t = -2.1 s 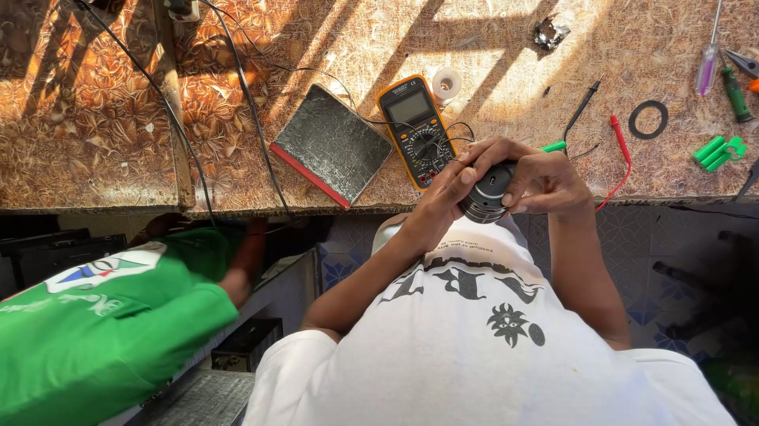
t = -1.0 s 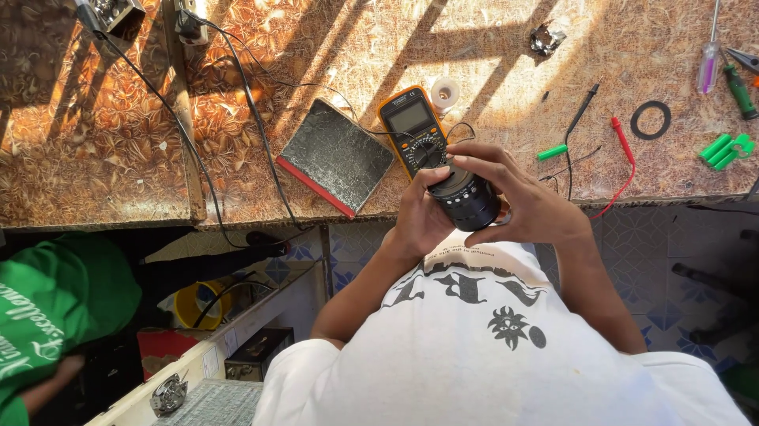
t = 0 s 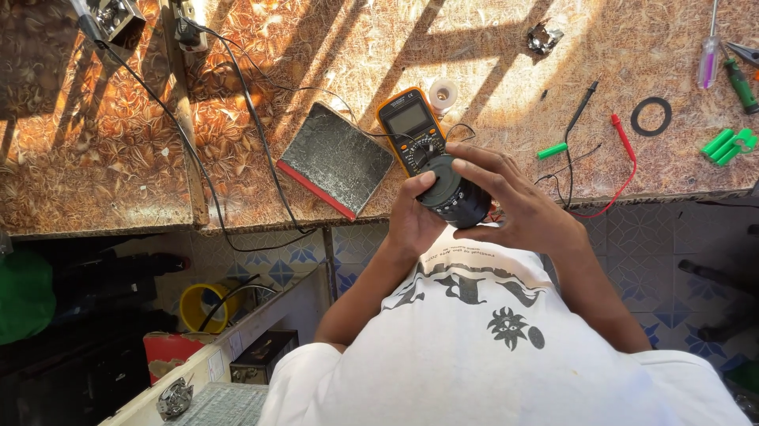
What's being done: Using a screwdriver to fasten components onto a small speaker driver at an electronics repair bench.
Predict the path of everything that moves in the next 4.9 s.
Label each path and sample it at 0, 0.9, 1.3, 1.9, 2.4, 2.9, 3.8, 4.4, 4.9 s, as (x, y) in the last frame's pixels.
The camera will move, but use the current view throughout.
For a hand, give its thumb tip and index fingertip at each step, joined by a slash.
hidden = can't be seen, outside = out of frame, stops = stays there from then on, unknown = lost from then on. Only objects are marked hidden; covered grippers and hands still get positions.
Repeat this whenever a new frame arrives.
black cylindrical speaker body: (464, 199) (464, 204) (465, 206) (465, 186) (456, 175) (462, 168) (398, 176) (412, 176) (416, 178)
round black speaker cap: (439, 182) (436, 194) (433, 209) (435, 204) (443, 189) (458, 175) (380, 169) (395, 169) (405, 174)
white solder spool: (442, 93) (442, 93) (442, 93) (442, 93) (442, 93) (442, 93) (442, 93) (453, 73) (450, 75)
left hand: (426, 173)/(457, 170) (426, 177)/(455, 159) (439, 211)/(461, 174) (442, 206)/(460, 171) (445, 185)/(456, 157) (464, 186)/(464, 142) (382, 175)/(380, 153) (394, 175)/(380, 157) (407, 176)/(402, 149)
right hand: (448, 238)/(448, 167) (469, 202)/(451, 167) (468, 213)/(449, 185) (467, 218)/(460, 144) (467, 188)/(448, 141) (471, 177)/(463, 132) (458, 115)/(462, 77) (481, 81)/(470, 60) (444, 115)/(440, 112)

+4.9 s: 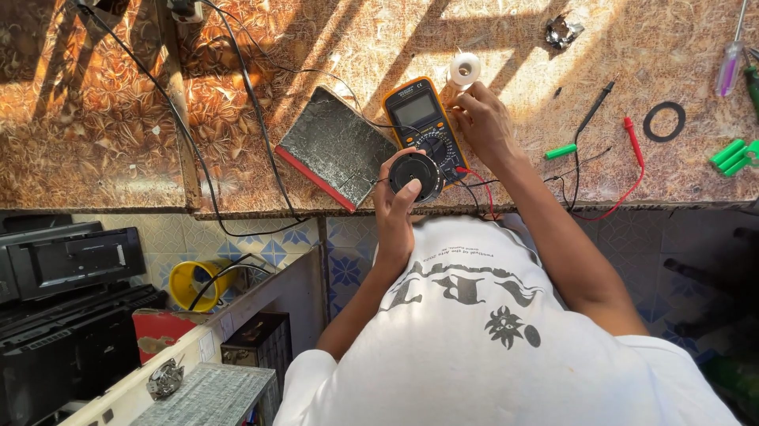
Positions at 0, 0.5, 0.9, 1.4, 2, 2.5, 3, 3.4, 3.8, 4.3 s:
black cylindrical speaker body: (425, 181) (428, 186) (436, 190) (437, 194) (445, 189) (449, 186) (459, 187) (465, 195) stops
round black speaker cap: (413, 176) (429, 186) (442, 194) (445, 199) (452, 192) (453, 187) (462, 185) (469, 195) stops
left hand: (416, 179)/(411, 149) (435, 192)/(425, 154) (452, 201)/(439, 159) (458, 208)/(444, 165) (460, 199)/(448, 159) (443, 191)/(454, 155) (477, 225)/(456, 148) (482, 229)/(471, 163) stops
right hand: (453, 110)/(448, 107) (473, 101)/(466, 98) (470, 164)/(464, 158) (459, 176)/(460, 174) (478, 165)/(473, 166) (510, 132)/(509, 138) (532, 121)/(527, 117) (559, 97)/(565, 81) (550, 94)/(554, 87) (461, 225)/(468, 163)

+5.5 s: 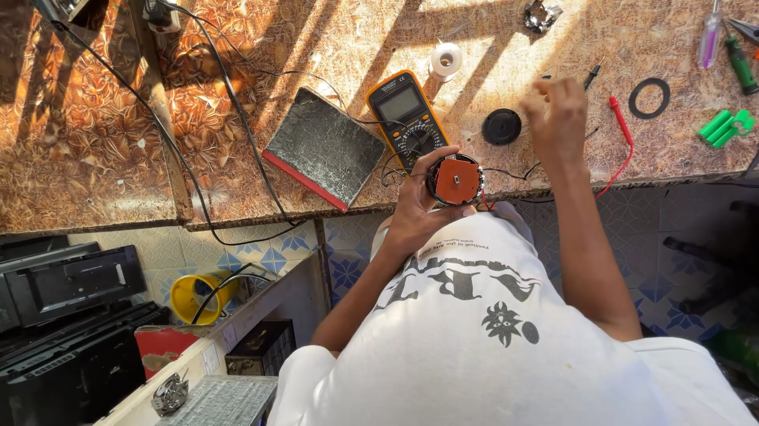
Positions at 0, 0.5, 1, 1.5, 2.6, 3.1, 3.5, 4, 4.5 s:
black cylindrical speaker body: (455, 180) (453, 179) (449, 174) (446, 174) (444, 176) (445, 176) (444, 178) (438, 177) (444, 179)
small black plastic piece: (546, 77) (515, 111) (471, 159) (451, 171) hidden hidden hidden hidden hidden
right hand: (519, 100)/(536, 87) (548, 74)/(550, 75) (487, 160)/(471, 160) (461, 168)/(453, 167) (457, 180)/(449, 176) (448, 186)/(449, 170) (445, 186)/(447, 175) (440, 186)/(438, 182) (459, 182)/(452, 178)

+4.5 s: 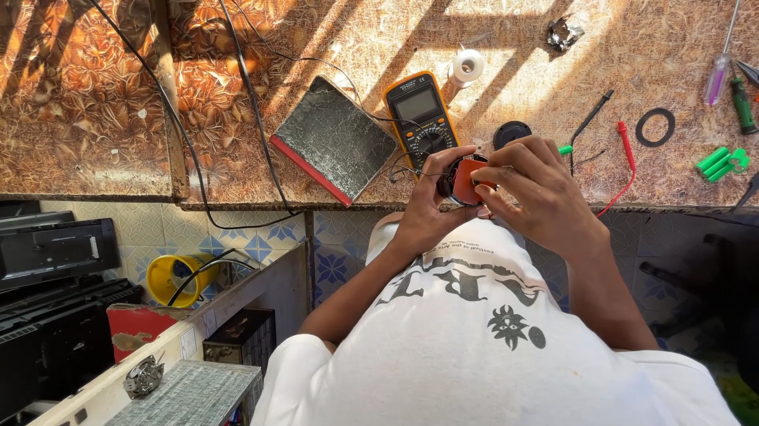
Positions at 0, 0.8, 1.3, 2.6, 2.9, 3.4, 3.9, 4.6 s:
round black speaker cap: (512, 134) (512, 134) (512, 134) (518, 123) (538, 130) (487, 179) (509, 170) (492, 170)
right hand: (479, 185)/(473, 179) (470, 188)/(468, 180) (478, 188)/(472, 175) (513, 144)/(523, 106) (531, 154)/(545, 105) (474, 208)/(501, 157) (521, 196)/(513, 146) (492, 201)/(500, 151)

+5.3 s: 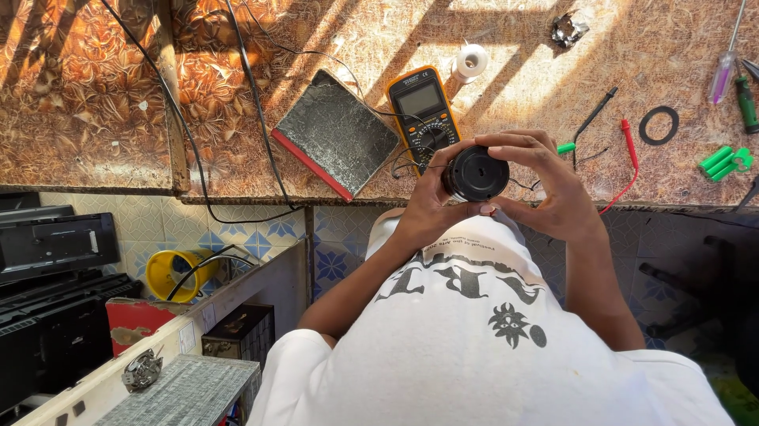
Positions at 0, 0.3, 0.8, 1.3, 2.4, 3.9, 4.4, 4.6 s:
black cylindrical speaker body: (463, 179) (462, 179) (462, 178) (460, 180) (451, 175) (439, 169) (441, 178) (442, 179)
round black speaker cap: (480, 173) (480, 174) (478, 172) (467, 172) (458, 176) (449, 170) (458, 179) (459, 183)
left hand: (489, 210)/(473, 142) (491, 212)/(474, 141) (487, 209)/(471, 139) (453, 182)/(464, 140) (459, 181)/(462, 144) (452, 174)/(443, 138) (465, 185)/(455, 146) (467, 186)/(458, 150)
right hand: (483, 204)/(486, 149) (482, 206)/(481, 155) (480, 206)/(475, 172) (471, 204)/(468, 170) (476, 164)/(456, 136) (487, 123)/(485, 117) (473, 163)/(461, 156) (475, 164)/(460, 166)

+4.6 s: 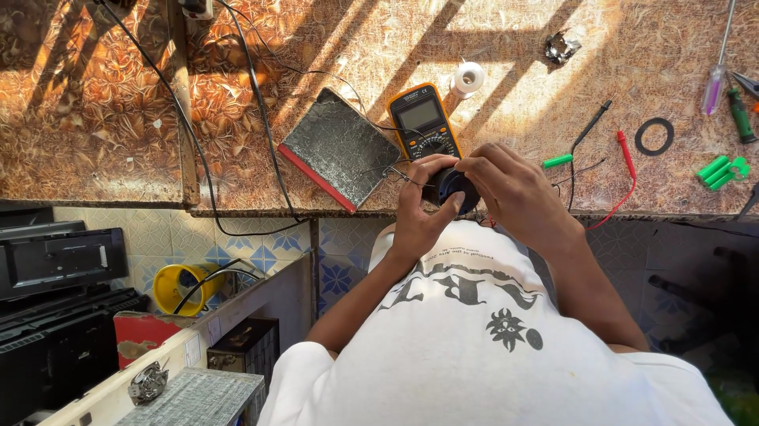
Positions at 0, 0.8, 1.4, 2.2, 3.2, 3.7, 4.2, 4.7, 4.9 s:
black cylindrical speaker body: (440, 188) (441, 191) (443, 190) (447, 191) (451, 193) (450, 191) (457, 184) stops
round black speaker cap: (457, 192) (458, 194) (460, 193) (462, 191) (469, 193) (467, 191) (472, 184) (470, 190) (469, 190)
purple-handled screwdriver: (715, 83) (715, 83) (715, 83) (715, 83) (715, 83) (715, 83) (731, 80) (741, 68) (742, 62)
green-handled screwdriver: (740, 115) (740, 115) (740, 115) hidden hidden hidden hidden (715, 98) (719, 95)
left hand: (464, 194)/(455, 160) (464, 196)/(457, 162) (465, 197)/(459, 162) (466, 200)/(460, 162) (468, 200)/(467, 163) (468, 198)/(467, 162) (472, 188)/(475, 159) stops
right hand: (471, 173)/(457, 175) (465, 186)/(458, 187) (470, 178)/(463, 175) (474, 172)/(470, 166) unknown

